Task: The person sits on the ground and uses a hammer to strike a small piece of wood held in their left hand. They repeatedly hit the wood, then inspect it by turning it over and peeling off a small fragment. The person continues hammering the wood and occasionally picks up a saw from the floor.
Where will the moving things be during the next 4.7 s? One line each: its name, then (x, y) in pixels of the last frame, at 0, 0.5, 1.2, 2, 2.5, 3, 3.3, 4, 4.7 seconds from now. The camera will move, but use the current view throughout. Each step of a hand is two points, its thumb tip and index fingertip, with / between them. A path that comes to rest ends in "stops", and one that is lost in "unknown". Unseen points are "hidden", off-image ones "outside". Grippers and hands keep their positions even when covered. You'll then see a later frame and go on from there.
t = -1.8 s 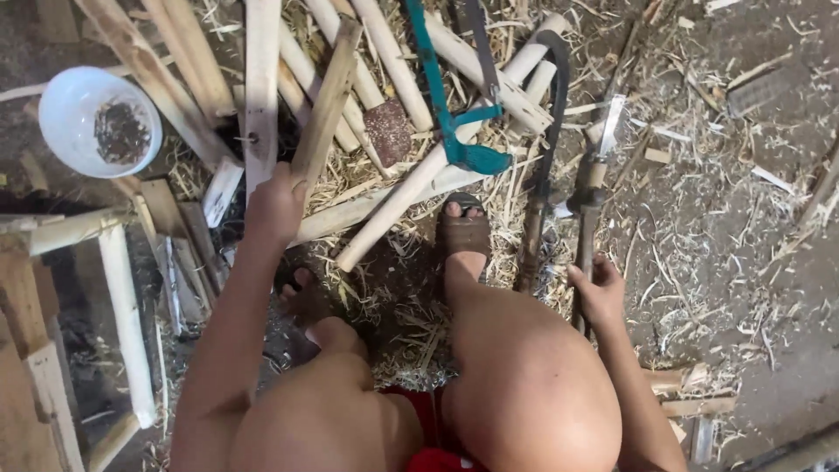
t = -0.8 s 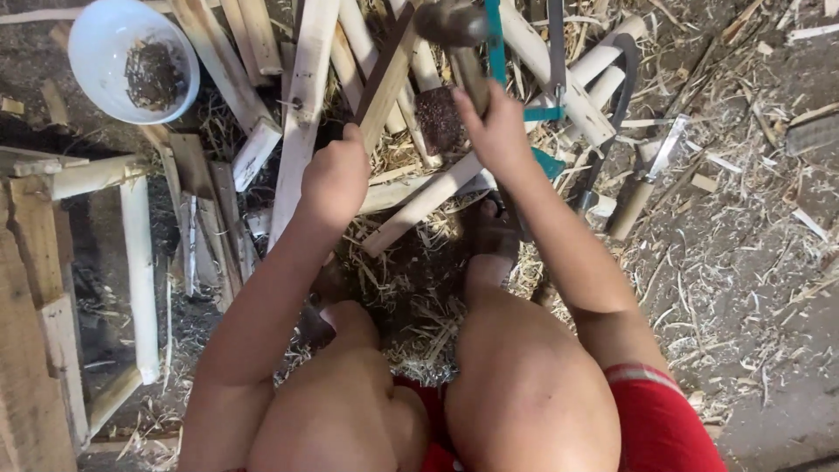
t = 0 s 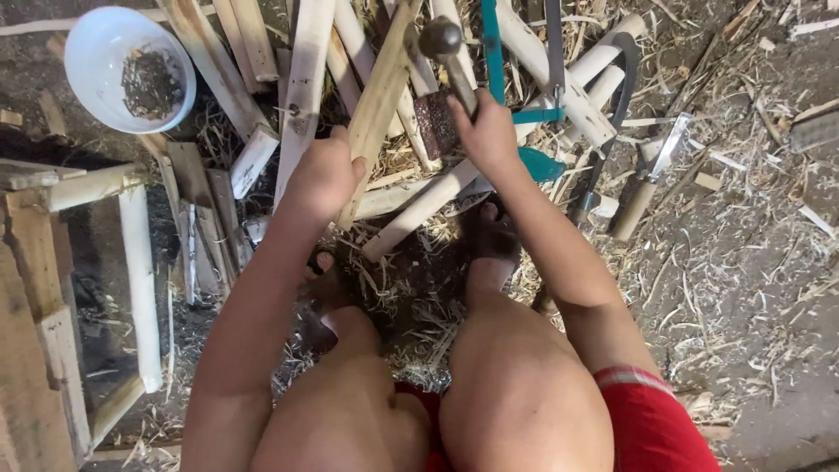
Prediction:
hammer with wooden handle: (469, 105) (483, 112) (559, 141) (529, 151) (525, 173) stops
wide flat wooden board: (376, 105) (380, 118) (379, 110) (360, 160) (397, 140) (413, 147) (418, 143) (415, 157) (399, 181)
left hand: (357, 163)/(344, 154) (359, 162)/(344, 155) (349, 202)/(338, 186) (353, 209)/(339, 207) (374, 220)/(340, 192) (379, 227)/(351, 205) (381, 218)/(351, 216) (378, 229)/(350, 210) (370, 259)/(336, 192)
right hand: (453, 101)/(467, 112) (461, 105)/(470, 112) (501, 117)/(528, 105) (481, 135)/(503, 124) (467, 113)/(478, 94) (464, 108)/(474, 108) (467, 111)/(477, 109) (474, 129)/(478, 133) (454, 165)/(459, 162)

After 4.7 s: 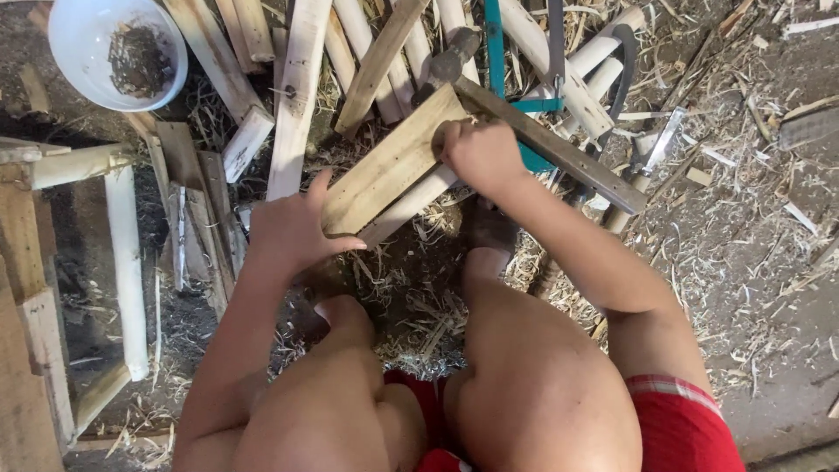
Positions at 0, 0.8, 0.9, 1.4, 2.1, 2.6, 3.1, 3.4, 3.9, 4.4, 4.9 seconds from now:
hammer with wooden handle: (535, 135) (535, 135) (535, 135) (535, 135) (484, 107) (368, 119) (260, 117) (316, 132) (283, 123) (280, 104) (316, 114)
wide flat wooden board: (393, 163) (321, 95) (319, 89) (323, 97) (275, 93) (265, 89) (265, 90) (268, 90) (272, 89) (277, 94) (269, 91)
left hand: (365, 242)/(328, 174) (288, 86)/(277, 50) (304, 94)/(280, 82) (328, 103)/(316, 100) (254, 67)/(244, 59) (234, 58)/(230, 62) (233, 52)/(227, 53) (230, 49)/(215, 47) (236, 50)/(225, 51) (236, 53)/(224, 48) (238, 54)/(228, 56)
right hand: (449, 147)/(454, 143) (383, 174)/(398, 161) (390, 168)/(401, 164) (378, 157)/(392, 165) (493, 135)/(496, 111) (402, 149)/(431, 110) (373, 121)/(373, 109) (387, 140)/(387, 117) (386, 143)/(386, 115) (390, 134)/(394, 106) (383, 133)/(375, 114)

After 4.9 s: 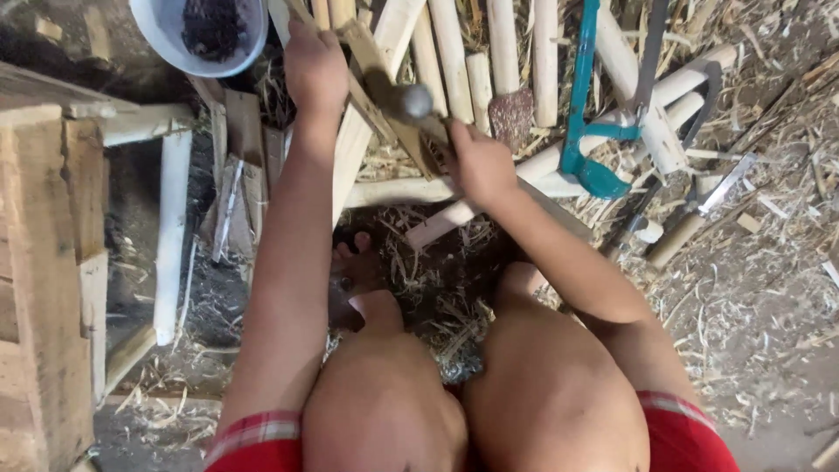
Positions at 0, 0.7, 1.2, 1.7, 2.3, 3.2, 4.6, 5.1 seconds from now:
hammer with wooden handle: (478, 160) (484, 158) (486, 168) (483, 181) (483, 185) (473, 169) (455, 156) (483, 154)
wide flat wooden board: (343, 76) (338, 76) (311, 45) (263, 64) (297, 64) (302, 72) (320, 69) (280, 78)
left hand: (322, 33)/(309, 31) (316, 45)/(305, 34) (331, 72)/(282, 34) (284, 96)/(228, 53) (278, 55)/(296, 85) (303, 106)/(318, 148) (318, 86)/(334, 127) (265, 89)/(282, 96)
right hand: (456, 146)/(453, 126) (464, 152)/(470, 124) (460, 159)/(470, 134) (450, 169)/(461, 148) (454, 180)/(460, 156) (431, 146)/(438, 126) (434, 135)/(434, 118) (461, 137)/(476, 109)

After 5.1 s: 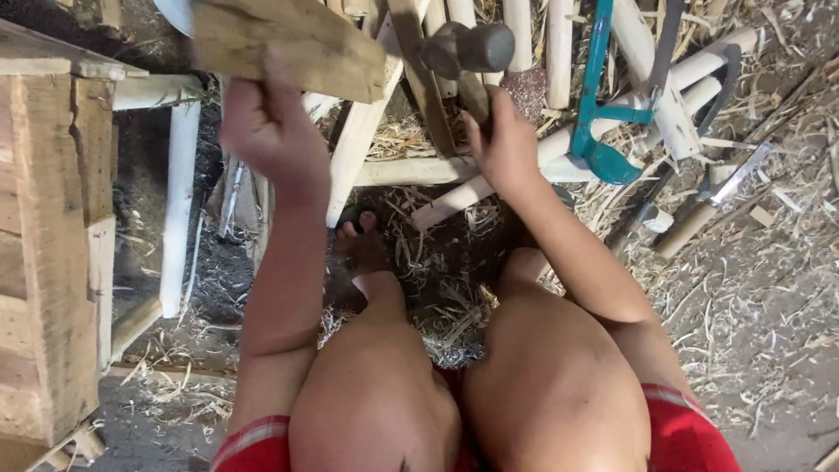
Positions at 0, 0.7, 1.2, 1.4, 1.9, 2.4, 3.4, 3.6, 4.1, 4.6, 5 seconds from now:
hammer with wooden handle: (493, 131) (605, 156) (602, 150) (611, 158) (611, 158) (611, 158) (584, 147) (567, 159) (490, 181) (456, 176) (464, 165)
wide flat wooden board: (288, 47) (350, 43) (344, 33) (353, 33) (400, 70) (388, 88) (313, 99) (326, 103) (334, 106) (326, 104) (322, 100)
left hand: (274, 57)/(291, 67) (215, 59)/(228, 52) (252, 64)/(267, 62) (267, 66)/(278, 63) (293, 84)/(298, 87) (284, 98)/(313, 93) (342, 108)/(332, 93) (352, 112)/(354, 111) (359, 107)/(365, 117) (356, 105)/(352, 100) (349, 97)/(341, 90)
right hand: (470, 118)/(486, 88) (535, 137)/(539, 110) (535, 138)/(533, 108) (512, 136)/(525, 98) (478, 129)/(537, 77) (506, 99)/(507, 93) (517, 149)/(526, 118) (506, 155)/(522, 134) (467, 140)/(462, 159) (432, 135)/(429, 152) (456, 115)/(441, 145)

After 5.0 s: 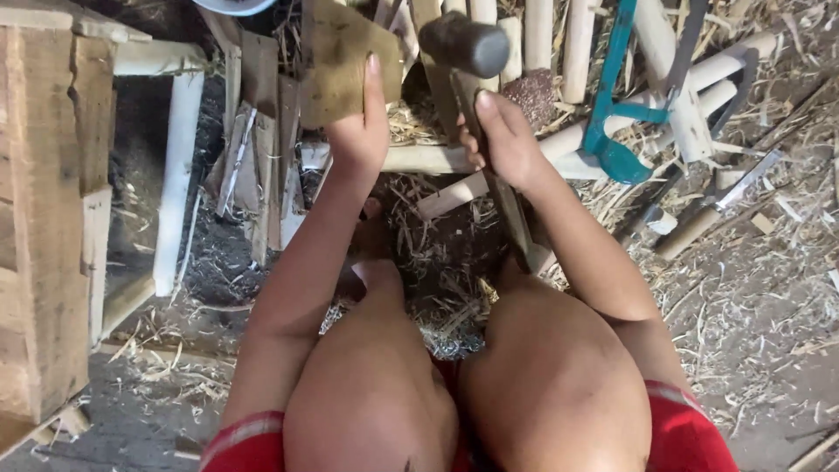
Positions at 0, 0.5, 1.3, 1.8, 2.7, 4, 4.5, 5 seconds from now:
hammer with wooden handle: (488, 144) (503, 127) (582, 143) stops
wide flat wooden board: (347, 66) (322, 62) (332, 65) (316, 87) (312, 99) (355, 72) (364, 52) (374, 59)
left hand: (375, 64)/(368, 55) (350, 62)/(358, 68) (296, 50)/(316, 28) (247, 75)/(243, 0) (311, 105)/(339, 81) (276, 47)/(345, 22) (403, 59)/outside (443, 74)/(420, 14)
right hand: (484, 92)/(464, 123) (507, 62)/(482, 99) (528, 111)/(555, 97) (481, 180)/(464, 175) (471, 205)/(458, 200) (474, 178)/(476, 171) (480, 147)/(484, 137) (478, 153)/(482, 143)

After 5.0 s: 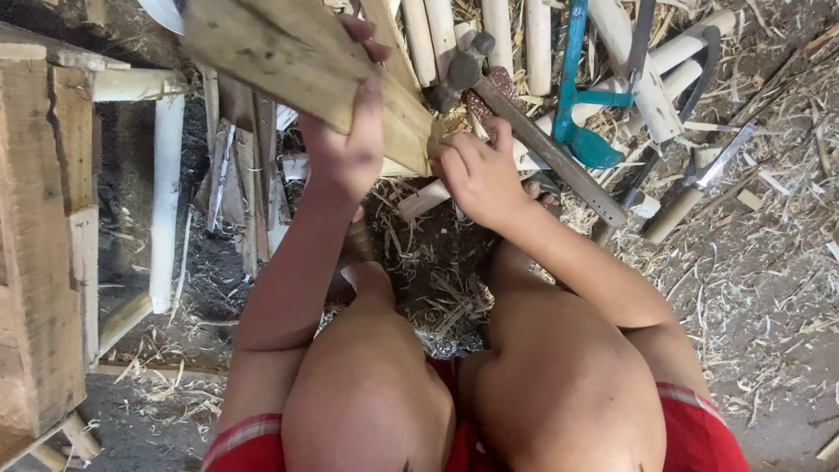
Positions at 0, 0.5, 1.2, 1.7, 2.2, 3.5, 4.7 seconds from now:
hammer with wooden handle: (530, 134) (530, 134) (530, 136) (507, 150) (447, 154) (471, 153) (480, 164)
wide flat wooden board: (315, 72) (346, 72) (305, 35) (286, 39) (305, 47) (299, 72) (227, 61)
left hand: (380, 81)/(344, 26) (389, 85)/(381, 38) (305, 2)/outside (293, 39)/outside (254, 3)/outside (203, 2)/outside (242, 72)/(222, 65)
right hand: (435, 154)/(436, 144) (427, 170)/(430, 160) (501, 124)/(517, 95) (480, 142)/(487, 131) (428, 121)/(424, 147) (453, 117)/(453, 137) (463, 127)/(461, 147)

